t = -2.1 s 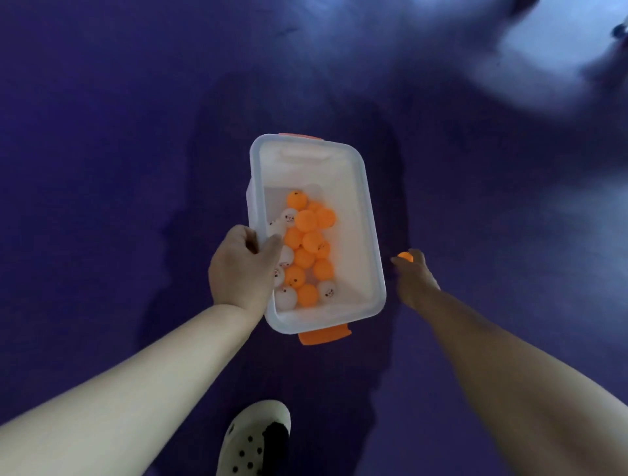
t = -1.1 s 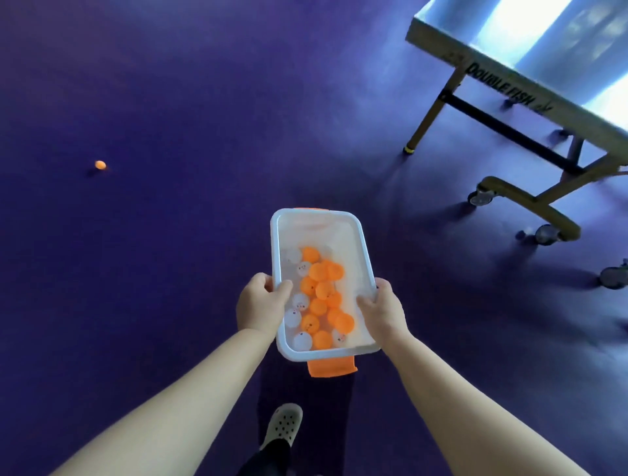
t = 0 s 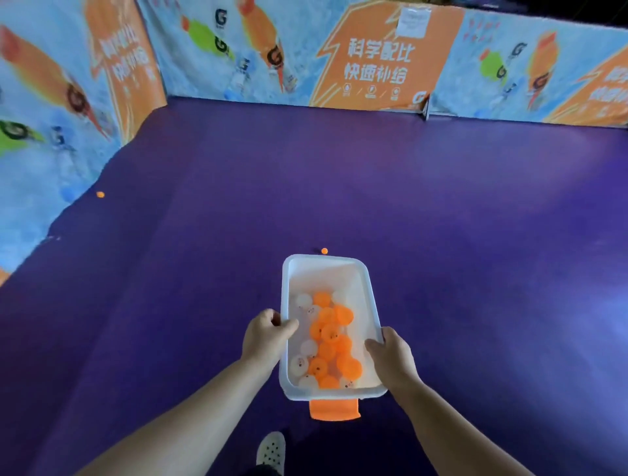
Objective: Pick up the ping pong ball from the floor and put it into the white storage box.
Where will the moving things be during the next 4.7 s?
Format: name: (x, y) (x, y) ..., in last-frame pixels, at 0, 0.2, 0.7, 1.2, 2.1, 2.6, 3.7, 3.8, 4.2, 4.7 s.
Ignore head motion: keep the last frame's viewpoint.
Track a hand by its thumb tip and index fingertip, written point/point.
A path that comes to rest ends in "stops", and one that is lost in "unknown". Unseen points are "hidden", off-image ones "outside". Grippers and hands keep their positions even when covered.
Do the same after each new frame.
translucent white storage box with orange latches: (331, 328) (315, 267) (356, 190) (368, 170) (344, 213) (340, 215) (267, 113) (252, 107) (206, 92) (151, 75)
orange ping pong ball: (325, 251) (325, 251) (325, 251) (325, 251) (325, 251) (319, 231) hidden hidden hidden hidden
left hand: (294, 322)/(280, 331) (282, 258)/(272, 262) (333, 183)/(328, 189) (318, 162)/(319, 162) (320, 234)/(319, 235) (321, 224)/(319, 226) (234, 115)/(234, 116) (217, 108)/(217, 109) (168, 95)/(169, 93) (106, 74)/(107, 74)
right hand: (371, 342)/(369, 344) (349, 282)/(349, 283) (382, 197)/(382, 200) (388, 166)/(389, 170) (357, 212)/(357, 212) (351, 212)/(351, 211) (281, 107)/(281, 106) (267, 101)/(267, 101) (221, 85)/(221, 85) (164, 67)/(165, 69)

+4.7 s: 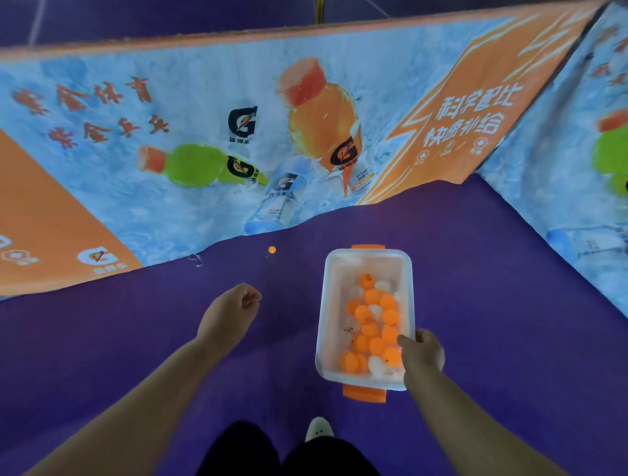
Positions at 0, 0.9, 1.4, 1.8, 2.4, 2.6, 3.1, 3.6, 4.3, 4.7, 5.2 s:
translucent white storage box with orange latches: (366, 320) (328, 224) (320, 250) (322, 254) (354, 224) (381, 210) (457, 201) (528, 242) outside outside hidden
orange ping pong ball: (272, 250) (272, 250) (270, 250) (271, 257) (343, 232) hidden hidden hidden hidden hidden hidden
left hand: (253, 303)/(258, 301) (273, 216)/(276, 217) (273, 248)/(277, 243) (276, 249)/(278, 246) (349, 208)/(353, 201) (367, 194)/(374, 174) (437, 184)/(442, 170) (514, 215)/(512, 209) outside outside unknown
right hand: (404, 334)/(406, 332) (341, 239)/(342, 238) (328, 259)/(330, 259) (331, 265)/(332, 262) (366, 239)/(366, 237) (393, 227)/(394, 227) (464, 230)/(467, 229) (519, 276)/(521, 272) outside outside unknown

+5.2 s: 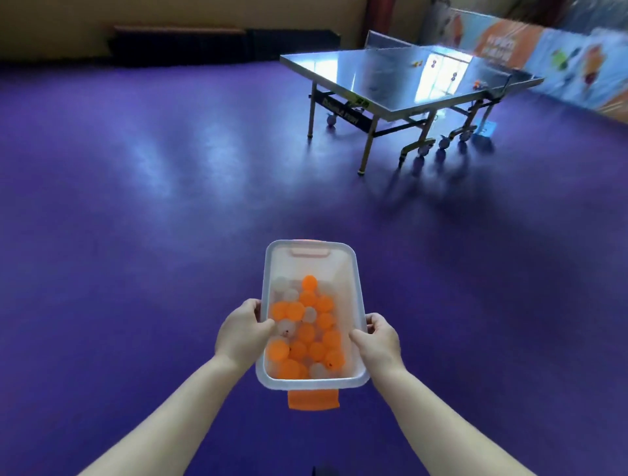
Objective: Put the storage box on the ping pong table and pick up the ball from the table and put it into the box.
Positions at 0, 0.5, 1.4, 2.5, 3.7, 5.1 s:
translucent white storage box with orange latches: (312, 315) (334, 222) (317, 128) (337, 87) (426, 86) (491, 76)
left hand: (270, 317)/(270, 312) (307, 207)/(306, 204) (298, 109)/(298, 107) (322, 70)/(323, 70) (415, 71)/(416, 70) (486, 65)/(487, 63)
right hand: (353, 333)/(353, 326) (361, 223)/(362, 220) (329, 122)/(329, 121) (344, 79)/(343, 79) (436, 77)/(436, 75) (504, 70)/(504, 69)

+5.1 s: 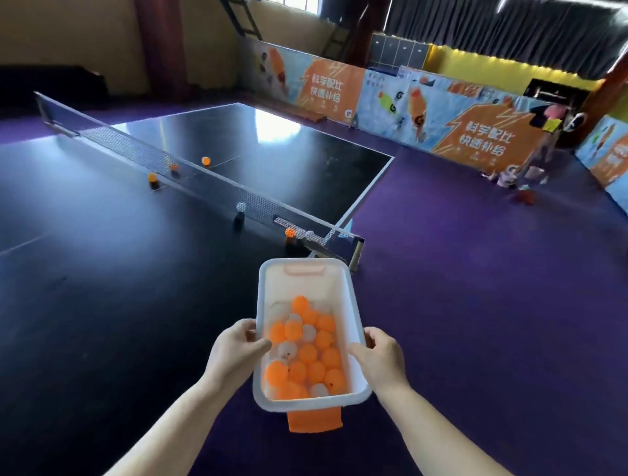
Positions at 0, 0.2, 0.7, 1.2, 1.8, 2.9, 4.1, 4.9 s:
translucent white storage box with orange latches: (310, 335) (289, 321) (266, 283) (214, 271) (190, 286) (200, 288) (200, 288) (189, 261)
orange ping pong ball: (152, 178) (152, 178) (152, 178) (152, 178) (152, 178) (145, 176) (126, 175) hidden
left hand: (269, 342)/(272, 330) (262, 305)/(264, 295) (248, 238)/(246, 231) (209, 217)/(205, 213) (183, 209)/(179, 211) (123, 180)/(127, 175) (135, 169)/(123, 161) (194, 221)/(188, 221)
right hand: (353, 346)/(352, 350) (331, 303)/(329, 303) (296, 235)/(294, 235) (248, 207)/(247, 208) (213, 193)/(217, 196) (140, 172)/(150, 170) (149, 158)/(152, 161) (227, 202)/(228, 201)

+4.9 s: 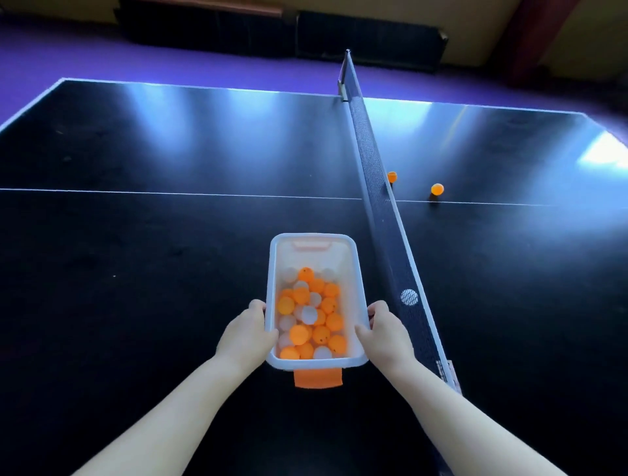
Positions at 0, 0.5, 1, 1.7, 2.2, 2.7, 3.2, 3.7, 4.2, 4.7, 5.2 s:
translucent white storage box with orange latches: (316, 302) (406, 305) outside outside (613, 376) (591, 348) (613, 345) stops
orange ping pong ball: (436, 418) (436, 418) (436, 418) (436, 418) (436, 418) (436, 418) (436, 418) (436, 418) (451, 393) (470, 416) hidden
white ping pong ball: (455, 441) (455, 441) (455, 441) (455, 441) (455, 441) (455, 441) (455, 441) (455, 441) (455, 441) (462, 431) outside
white ping pong ball: (469, 466) (469, 466) (469, 466) (469, 466) (469, 466) (469, 466) (469, 466) (474, 462) (480, 471) outside (625, 354)
left hand: (272, 327)/(271, 315) (343, 363)/(336, 324) outside outside outside outside (551, 451)/(527, 436) (499, 475)/(487, 473) outside/(489, 470) outside/(489, 469) outside/(625, 340)
right hand: (360, 321)/(366, 318) (482, 435)/(502, 432) outside outside outside outside outside (491, 412)/(470, 396) (459, 399)/(455, 395) (474, 437)/(467, 425) outside

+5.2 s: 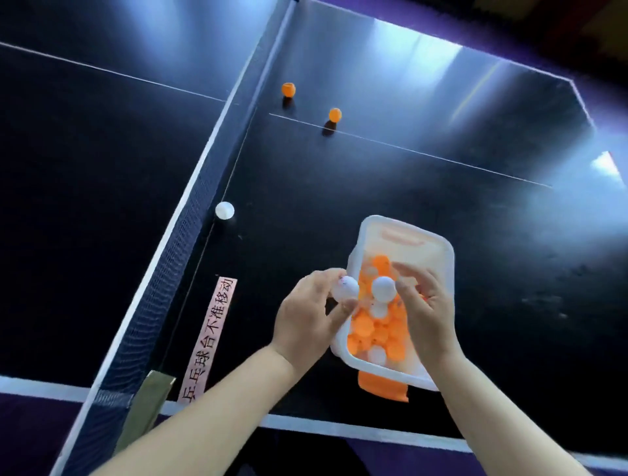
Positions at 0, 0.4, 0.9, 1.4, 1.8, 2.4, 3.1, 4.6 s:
translucent white storage box with orange latches: (397, 304) (397, 304) (397, 304) (397, 304) (397, 304) (397, 304) (397, 304) (389, 331)
orange ping pong ball: (289, 89) (289, 89) (289, 89) (289, 89) (289, 89) (288, 104) (347, 183) hidden
orange ping pong ball: (335, 115) (335, 115) (335, 115) (335, 115) (327, 116) (330, 124) (409, 185) hidden
left hand: (356, 298)/(345, 273) (374, 272)/(364, 249) (246, 205)/(243, 186) (267, 129)/(271, 125) (281, 83)/(279, 78) (286, 101)/(286, 95) (363, 173)/(345, 185) (341, 330)/(336, 331)
right hand: (400, 274)/(390, 263) (434, 251)/(421, 247) (367, 173)/(358, 172) (322, 121)/(316, 122) (327, 113)/(325, 104) (327, 121)/(330, 110) (408, 162)/(396, 177) (445, 350)/(444, 354)

